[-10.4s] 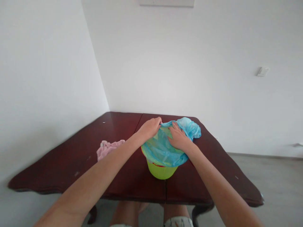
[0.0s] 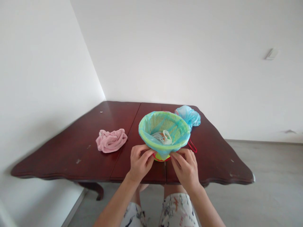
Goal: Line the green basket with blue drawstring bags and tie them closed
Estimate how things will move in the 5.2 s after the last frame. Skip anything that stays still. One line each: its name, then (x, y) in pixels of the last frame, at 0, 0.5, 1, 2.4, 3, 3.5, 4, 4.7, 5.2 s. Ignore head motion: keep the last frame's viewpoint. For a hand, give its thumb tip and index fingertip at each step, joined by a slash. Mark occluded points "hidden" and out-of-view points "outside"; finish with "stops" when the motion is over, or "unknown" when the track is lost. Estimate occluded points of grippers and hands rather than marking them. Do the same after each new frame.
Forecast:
blue drawstring bag: (164, 134) (165, 134) (164, 134) (167, 128) (165, 121) (172, 114) (160, 142) (148, 129) (155, 128)
crumpled orange and white wrapper: (162, 137) (162, 137) (162, 137) hidden hidden (167, 133) hidden hidden hidden
left hand: (152, 153)/(154, 152) (151, 153)/(152, 157) (152, 151)/(155, 152) (154, 115)/(149, 120) (156, 92)/(158, 94) (157, 76)/(158, 83) (109, 111)/(119, 122) (89, 153)/(113, 140) (105, 149)/(118, 133)
right hand: (175, 156)/(171, 153) (173, 154)/(171, 151) (180, 153)/(177, 156) (186, 121)/(192, 128) (177, 121)/(181, 120) (197, 94)/(198, 102) (183, 135)/(181, 135) (156, 130)/(159, 119) (187, 129)/(170, 113)

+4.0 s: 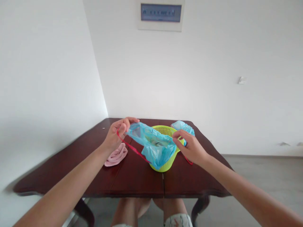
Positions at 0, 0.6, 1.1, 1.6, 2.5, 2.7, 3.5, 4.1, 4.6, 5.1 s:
blue drawstring bag: (156, 147) (147, 139) (152, 138) (160, 145) (170, 158) (172, 157) (157, 154) (164, 157) (161, 158) (167, 166)
left hand: (125, 124)/(127, 132) (112, 149)/(122, 145) (120, 148)/(126, 140) (127, 146)/(134, 149) (159, 147)/(159, 136) (164, 144)/(165, 143) (148, 132)/(152, 136) (151, 143)/(156, 138) (132, 161)/(130, 168) (89, 175)/(104, 180)
right hand: (174, 142)/(172, 143) (154, 141)/(156, 132) (179, 139)/(165, 127) (187, 139)/(186, 135) (181, 132)/(184, 138) (182, 146)/(184, 138) (165, 163)/(164, 171) (182, 137)/(190, 149) (208, 139)/(215, 153) (218, 171)/(225, 189)

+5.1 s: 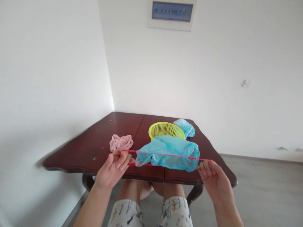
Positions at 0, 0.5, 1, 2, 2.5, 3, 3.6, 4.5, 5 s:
blue drawstring bag: (169, 153) (172, 127) (169, 119) (167, 113) (165, 118) (162, 126) (164, 126) (162, 123) (159, 125)
left hand: (113, 154)/(123, 159) (144, 123)/(135, 106) unknown
right hand: (210, 161)/(214, 175) (208, 131)/(208, 125) (194, 106)/(184, 103) (189, 108)/(198, 103) (181, 112)/(189, 101) (166, 122)/(159, 113) (171, 116)/(169, 115) (172, 119)/(174, 119) (163, 120)/(164, 125)

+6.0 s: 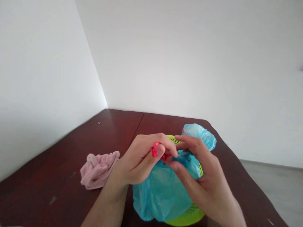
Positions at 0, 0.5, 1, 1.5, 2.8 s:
blue drawstring bag: (162, 189) (170, 191) (169, 188) (164, 176) (179, 168)
left hand: (165, 148)/(175, 158) (165, 153)/(188, 150) (162, 137)/(184, 143) (145, 126)/(167, 128) (143, 120)/(131, 142)
right hand: (171, 163)/(175, 140) (181, 153)/(169, 139) (172, 155)/(170, 163) (175, 151)/(173, 159) (258, 124)/(238, 142)

